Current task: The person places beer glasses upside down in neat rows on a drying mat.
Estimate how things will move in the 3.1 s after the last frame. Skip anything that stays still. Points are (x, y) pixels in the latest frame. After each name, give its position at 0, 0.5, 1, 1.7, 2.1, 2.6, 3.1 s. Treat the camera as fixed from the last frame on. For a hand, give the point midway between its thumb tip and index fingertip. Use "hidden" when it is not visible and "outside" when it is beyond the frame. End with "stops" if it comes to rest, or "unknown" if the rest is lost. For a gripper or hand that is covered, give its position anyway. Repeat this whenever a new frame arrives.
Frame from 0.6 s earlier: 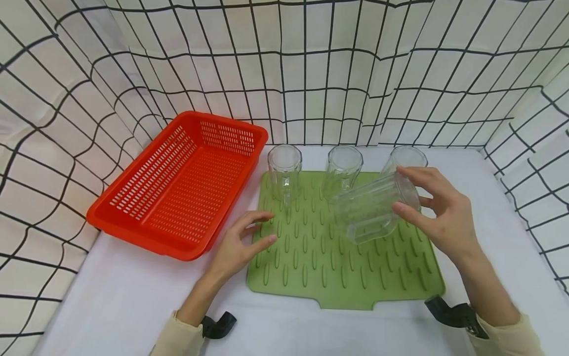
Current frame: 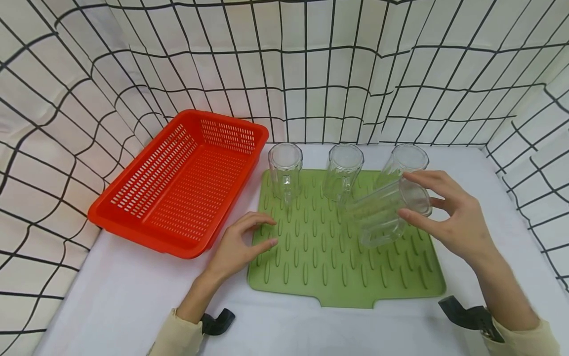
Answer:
clear glass beer mug: (389, 210) (398, 214) (405, 218) (410, 222) (409, 226) stops
left hand: (266, 233) (265, 235) (269, 247) stops
right hand: (392, 195) (399, 199) (403, 206) (403, 212) (397, 218) stops

